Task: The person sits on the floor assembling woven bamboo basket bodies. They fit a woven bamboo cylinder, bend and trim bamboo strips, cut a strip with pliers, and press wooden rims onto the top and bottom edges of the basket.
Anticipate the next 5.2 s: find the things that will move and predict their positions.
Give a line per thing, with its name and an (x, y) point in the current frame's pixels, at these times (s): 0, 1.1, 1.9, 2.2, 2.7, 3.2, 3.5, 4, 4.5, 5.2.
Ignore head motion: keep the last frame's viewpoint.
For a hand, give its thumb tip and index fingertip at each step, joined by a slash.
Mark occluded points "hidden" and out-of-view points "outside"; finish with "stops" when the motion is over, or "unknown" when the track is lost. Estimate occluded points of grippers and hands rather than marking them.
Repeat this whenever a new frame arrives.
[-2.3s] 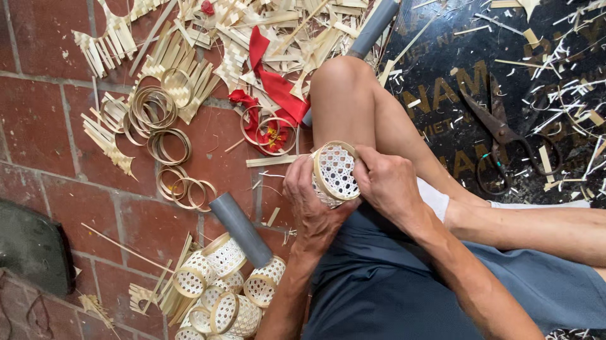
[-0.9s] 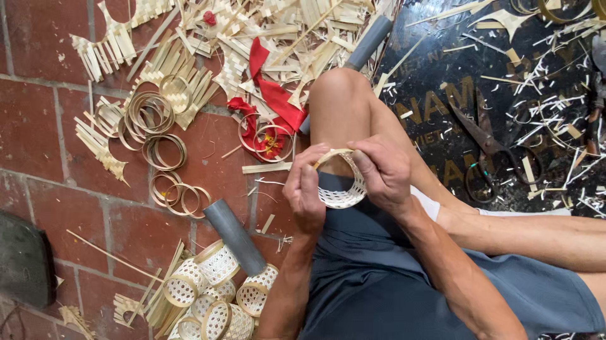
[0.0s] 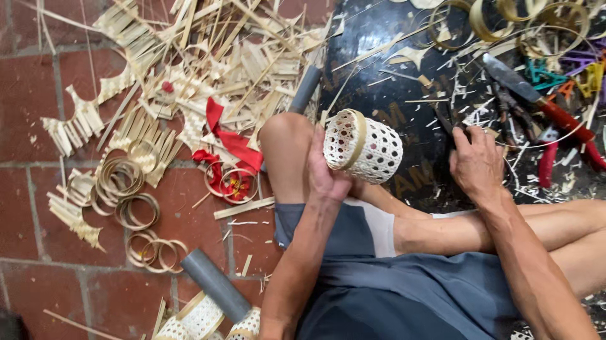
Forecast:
woven bamboo cylinder: (364, 146) (389, 143) stops
bamboo rim ring: hidden hidden (158, 232) (378, 185) (429, 185) (428, 175) (427, 172) (424, 194) (413, 173) (408, 170)
left hand: (319, 129)/(343, 122) (181, 197)/(180, 197) (166, 223)/(161, 223) (343, 196)/(347, 177) (390, 193)/(398, 181) (392, 187)/(402, 174) (392, 186)/(401, 175) (391, 183)/(400, 170) (396, 159)/(392, 148) (395, 173)/(386, 159)
right hand: (453, 148)/(455, 128) (398, 171)/(403, 154) (452, 181)/(455, 176) (457, 180)/(439, 170) (467, 194)/(456, 174) (476, 179)/(444, 181) (467, 180)/(452, 170) (450, 183)/(444, 170) (432, 161)/(431, 151) (439, 167)/(444, 165)

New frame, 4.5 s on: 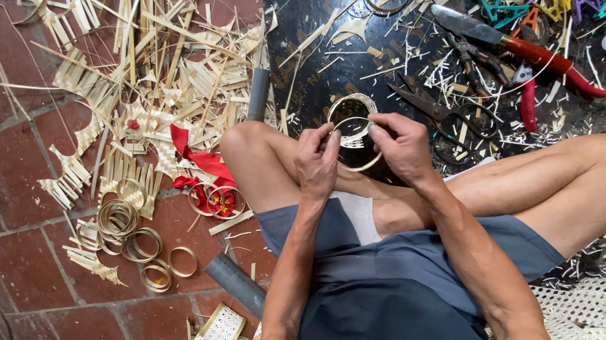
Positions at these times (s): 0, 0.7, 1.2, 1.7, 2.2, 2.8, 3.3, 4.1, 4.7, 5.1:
woven bamboo cylinder: (352, 118) (352, 118) (350, 118) (352, 115) (353, 118) (354, 124) (352, 129) (363, 125) (361, 126) (372, 135)
bamboo rim ring: (357, 144) (355, 141) (356, 124) (353, 121) (355, 122) (356, 128) (355, 131) (362, 121) (361, 122) (372, 130)
left hand: (336, 134)/(331, 124) (344, 147)/(335, 135) (341, 122)/(333, 110) (336, 98)/(341, 93) (339, 94)/(354, 94) (336, 103)/(343, 97) (328, 109)/(338, 105) (349, 121)/(339, 108) (349, 127)/(339, 98) (359, 116)/(354, 114)
right hand: (373, 127)/(371, 118) (382, 131)/(386, 128) (376, 111)/(375, 98) (367, 94)/(368, 91) (370, 93)/(370, 95) (372, 99)/(372, 103) (372, 104)/(371, 105) (378, 128)/(386, 112) (378, 110)/(376, 94) (385, 113)/(379, 87)

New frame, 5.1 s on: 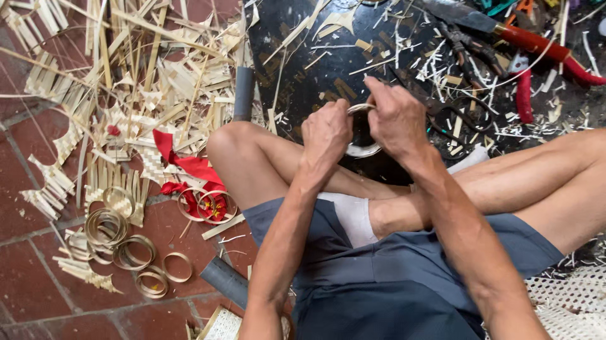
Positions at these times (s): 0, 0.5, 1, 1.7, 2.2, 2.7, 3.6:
woven bamboo cylinder: (362, 131) (365, 133) (366, 140) (364, 143) (359, 138) stops
bamboo rim ring: (362, 127) (366, 128) (366, 134) (364, 139) (360, 136) stops
left hand: (348, 112)/(343, 110) (346, 117)/(346, 114) (352, 116)/(350, 122) (350, 120)/(350, 124) (342, 140)/(329, 120) (338, 146)/(330, 129) (275, 105)/(273, 94)
right hand: (374, 109)/(367, 82) (377, 107)/(374, 102) (377, 116)/(378, 114) (370, 120)/(371, 117) (389, 123)/(386, 114) (379, 141)/(381, 124) (440, 46)/(440, 46)

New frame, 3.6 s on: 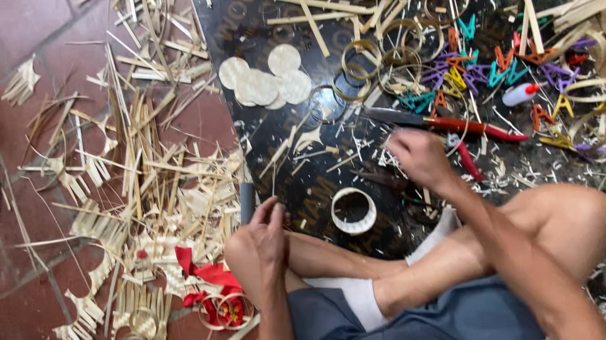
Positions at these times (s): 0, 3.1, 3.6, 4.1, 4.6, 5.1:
pair of long bamboo strips: hidden outside outside outside outside (557, 223)
right hand: (390, 145)/(391, 144) outside outside outside outside outside

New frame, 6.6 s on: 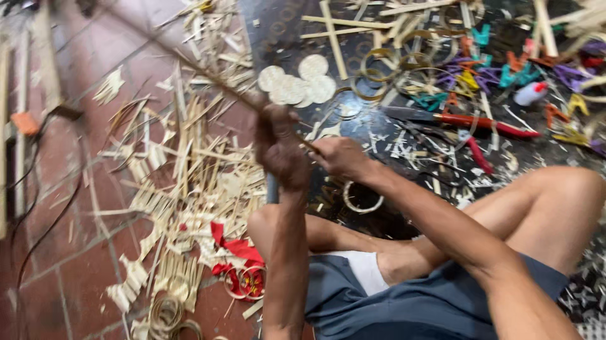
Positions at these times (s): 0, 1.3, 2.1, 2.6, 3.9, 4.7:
pair of long bamboo strips: (199, 71) (311, 56) (326, 45) (285, 57) (196, 108) (233, 116)
short pale bamboo strip: hidden hidden outside outside (326, 120) hidden
left hand: (283, 119)/(272, 103) (277, 101)/(292, 111) (283, 107)/(293, 109) (292, 113)/(296, 108) (320, 137)/(318, 126) (308, 139)/(302, 129)
right hand: (313, 156)/(317, 152) (493, 88)/(483, 78) outside outside (327, 152)/(326, 147) (320, 153)/(319, 152)

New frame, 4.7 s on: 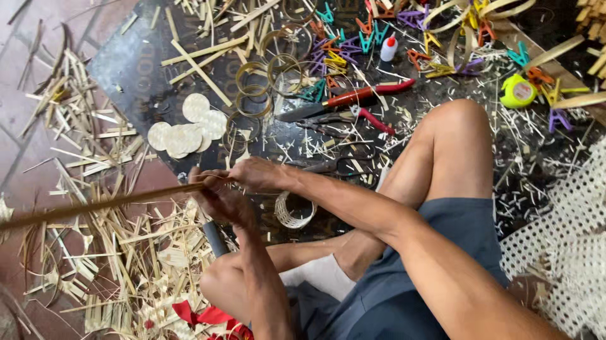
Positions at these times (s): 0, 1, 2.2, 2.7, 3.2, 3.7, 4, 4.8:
pair of long bamboo strips: (99, 205) (300, 89) (398, 107) (386, 111) (429, 77) stops
short pale bamboo strip: hidden (227, 213) (262, 206) (259, 202) (240, 197) (285, 172) (256, 180) (231, 183)
red-handled cutting pliers: (367, 117) (413, 96) (342, 184) (335, 181) (326, 180) (319, 181) stops
left hand: (205, 182)/(196, 174) (262, 159)/(256, 155) (310, 174)/(306, 173) (307, 170)/(304, 167) (282, 163)/(279, 157) (287, 177)/(291, 168) (242, 174)/(248, 167) (197, 161)/(195, 159)
right hand: (234, 183)/(233, 182) (420, 108)/(418, 86) (350, 200)/(345, 167) (332, 191)/(336, 183) (328, 187)/(339, 168) (293, 165)/(289, 167) (275, 163)/(270, 162) (253, 149)/(250, 151)

